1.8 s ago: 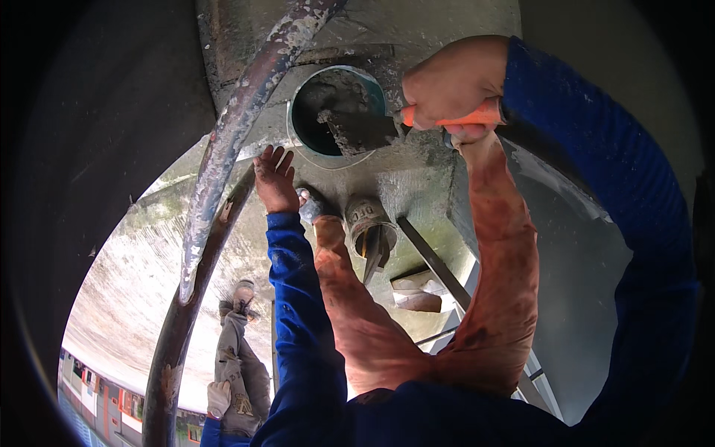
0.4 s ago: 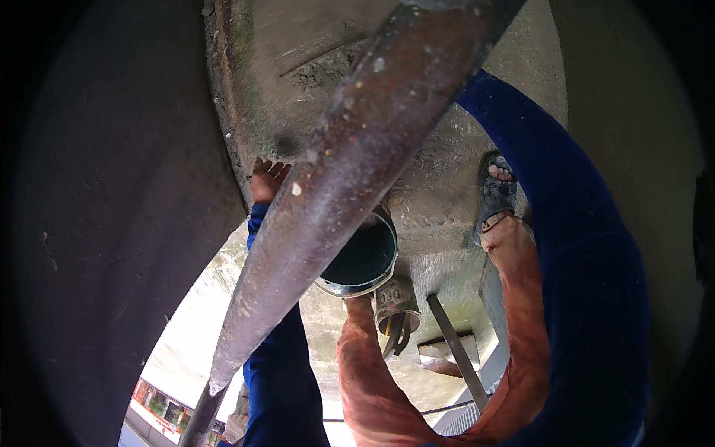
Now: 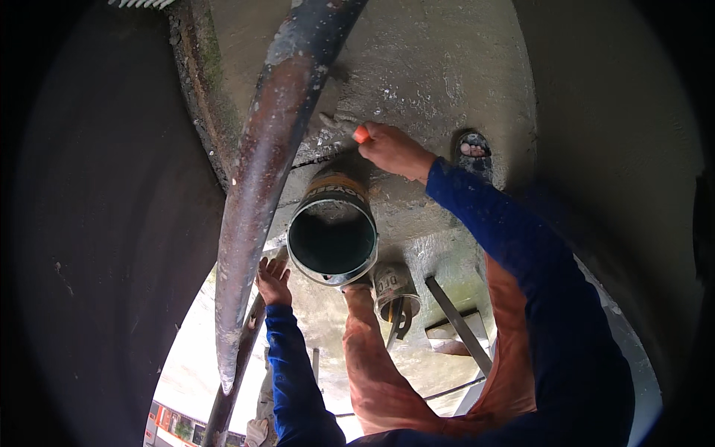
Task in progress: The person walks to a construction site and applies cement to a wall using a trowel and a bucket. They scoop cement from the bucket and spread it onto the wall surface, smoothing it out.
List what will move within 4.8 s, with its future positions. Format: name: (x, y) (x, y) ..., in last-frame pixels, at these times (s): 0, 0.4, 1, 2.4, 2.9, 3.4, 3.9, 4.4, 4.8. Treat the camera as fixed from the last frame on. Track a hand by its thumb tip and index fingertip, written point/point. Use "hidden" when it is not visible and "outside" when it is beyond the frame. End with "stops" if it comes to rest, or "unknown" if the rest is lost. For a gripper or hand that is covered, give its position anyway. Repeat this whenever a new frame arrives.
trowel with orange handle: (333, 121) (306, 122) (412, 121) (423, 320) (404, 312) (408, 55) (378, 75) (403, 57) (441, 45)
left hand: (260, 260)/(266, 253) (288, 270)/(292, 264) (293, 279)/(297, 274) (313, 302)/(320, 295) (313, 302)/(319, 295) (327, 317)/(322, 313) (346, 330)/(332, 329) (337, 329)/(324, 325) outside/(196, 407)
right hand: (365, 145)/(370, 135) (319, 139)/(332, 150) (435, 170)/(438, 164) (465, 365)/(477, 359) (445, 348)/(459, 346) (431, 84)/(432, 73) (411, 89)/(407, 80) (419, 73)/(420, 69) (450, 80)/(453, 76)

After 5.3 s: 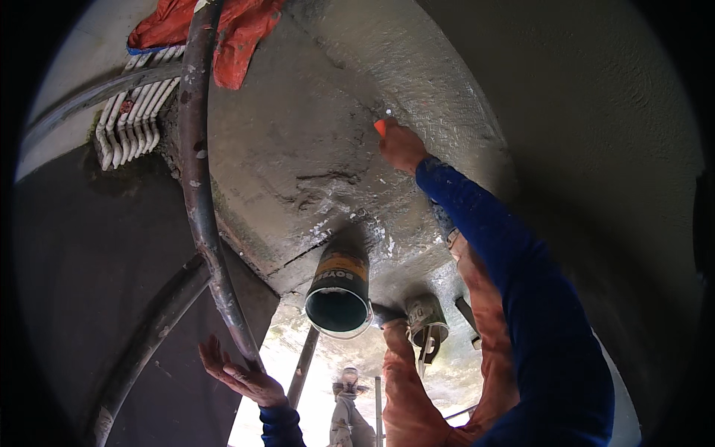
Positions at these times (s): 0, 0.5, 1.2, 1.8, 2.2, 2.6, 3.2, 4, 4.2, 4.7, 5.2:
trowel with orange handle: (369, 112) (380, 77) (364, 49) (351, 28) (293, 36) (312, 123) (266, 132) (321, 178) (298, 218) (286, 222) (320, 238)
left hand: (224, 371)/(203, 343) (233, 366)/(208, 341) (276, 345)/(248, 327) (323, 321)/(285, 308) (285, 341)/(247, 327) (258, 360)/(219, 347) (246, 369)/(211, 353) (226, 365)/(213, 330) stops
right hand: (386, 143)/(393, 129) (388, 107)/(391, 107) (358, 1)/(363, 3) (377, 49)/(376, 45) (309, 50)/(310, 45) (339, 121)/(335, 116) (293, 138)/(292, 132) (345, 192)/(345, 184) (323, 240)/(321, 229) (315, 245)/(321, 245) (358, 254)/(364, 253)

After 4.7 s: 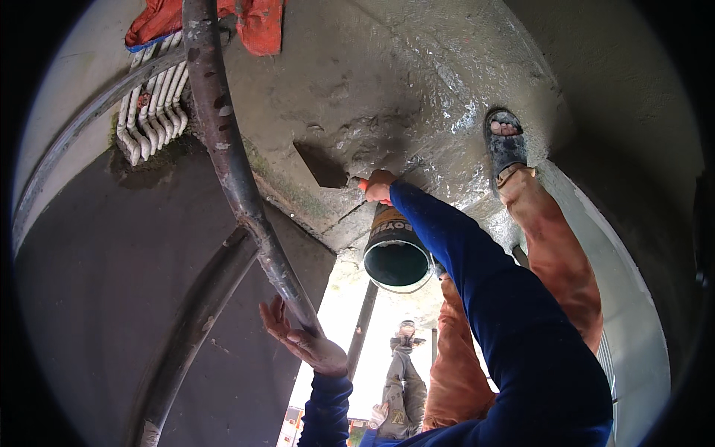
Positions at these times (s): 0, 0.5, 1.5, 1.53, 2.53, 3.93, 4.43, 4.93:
trowel with orange handle: (337, 177) (376, 189) (369, 123) (376, 123) (436, 97) (450, 326) (416, 327) (481, 130)
left hand: (288, 338)/(267, 302) (290, 333)/(266, 299) (287, 335)/(267, 299) (288, 336)/(268, 300) (290, 326)/(266, 296) (297, 300)/(261, 287) (298, 293)/(265, 285) (305, 305)/(273, 285)
right hand: (370, 197)/(377, 196) (417, 203)/(423, 201) (394, 156)/(395, 156) (403, 152)/(403, 154) (471, 125)/(471, 116) (460, 367)/(463, 358) (414, 350)/(419, 349) (485, 179)/(494, 165)

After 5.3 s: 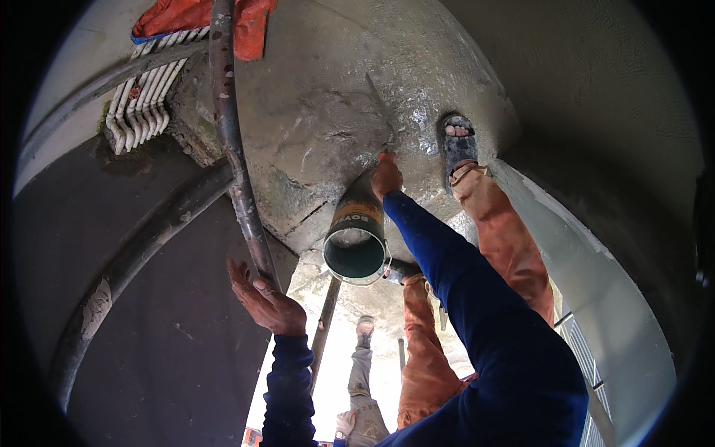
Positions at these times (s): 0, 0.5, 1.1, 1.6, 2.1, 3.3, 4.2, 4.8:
trowel with orange handle: (385, 125) (329, 91) (410, 139) (363, 162) (320, 186) (354, 177) (388, 129) (388, 108)
left hand: (256, 282)/(233, 262) (251, 290)/(232, 264) (396, 304)/(349, 261) (594, 142)/(542, 90) (265, 276)/(228, 259) (257, 287)/(228, 260) (256, 284)/(230, 258) (259, 281)/(234, 254)
right hand: (379, 166)/(387, 160) (359, 107)/(359, 100) (421, 187)/(427, 177) (424, 207)/(423, 203) (351, 197)/(357, 188) (390, 176)/(390, 173) (424, 149)/(425, 135) (428, 133)/(425, 123)

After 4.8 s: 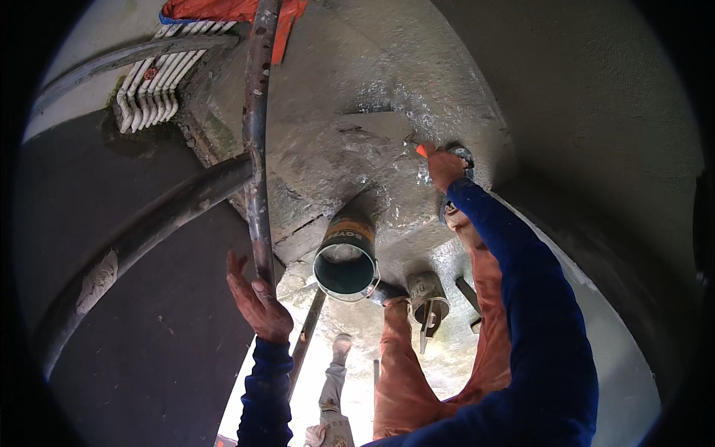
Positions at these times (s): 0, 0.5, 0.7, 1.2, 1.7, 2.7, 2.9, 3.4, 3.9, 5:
trowel with orange handle: (398, 131) (352, 146) (327, 142) (394, 302) (364, 326) (337, 122) (341, 155) (351, 150) (361, 179) (301, 199)
left hand: (258, 283)/(234, 253) (260, 285)/(235, 252) (264, 280)/(235, 252) (265, 259)/(233, 244) (268, 260)/(235, 246) (262, 282)/(241, 252) (257, 287)/(233, 259) (260, 286)/(238, 255) (264, 278)/(240, 250) (269, 284)/(240, 254)
right hand: (433, 160)/(431, 150) (361, 183)/(366, 172) (346, 180)/(351, 169) (422, 351)/(429, 336) (380, 349)/(386, 354) (362, 151)/(364, 147) (373, 166)/(372, 159) (392, 159)/(387, 151) (371, 220)/(377, 210) (317, 220)/(327, 221)

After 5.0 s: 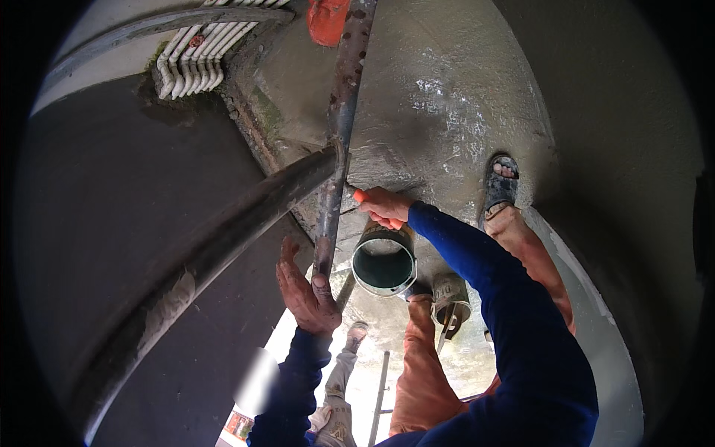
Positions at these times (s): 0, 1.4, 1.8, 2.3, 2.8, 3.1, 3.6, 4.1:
trowel with orange handle: (349, 188) (393, 313) (431, 289) (467, 305) (476, 303) (462, 310) (449, 297) (467, 270)
dark green Boysen cement bucket: (383, 258) (383, 258) (383, 258) (378, 262) (362, 332) (369, 348) (368, 323) (365, 334)
left hand: (320, 277)/(289, 241) (288, 286)/(265, 262) (373, 298)/(375, 292) (368, 268)/(380, 264) (372, 314)/(377, 312) (365, 338)/(370, 339) (357, 329)/(366, 330) (402, 231)/(405, 226)
right hand: (362, 212)/(372, 213) (396, 352)/(405, 345) (439, 330)/(444, 321) (464, 345)/(470, 336) (474, 332)/(478, 330) (462, 338)/(466, 332) (444, 327)/(448, 321) (459, 315)/(461, 306)

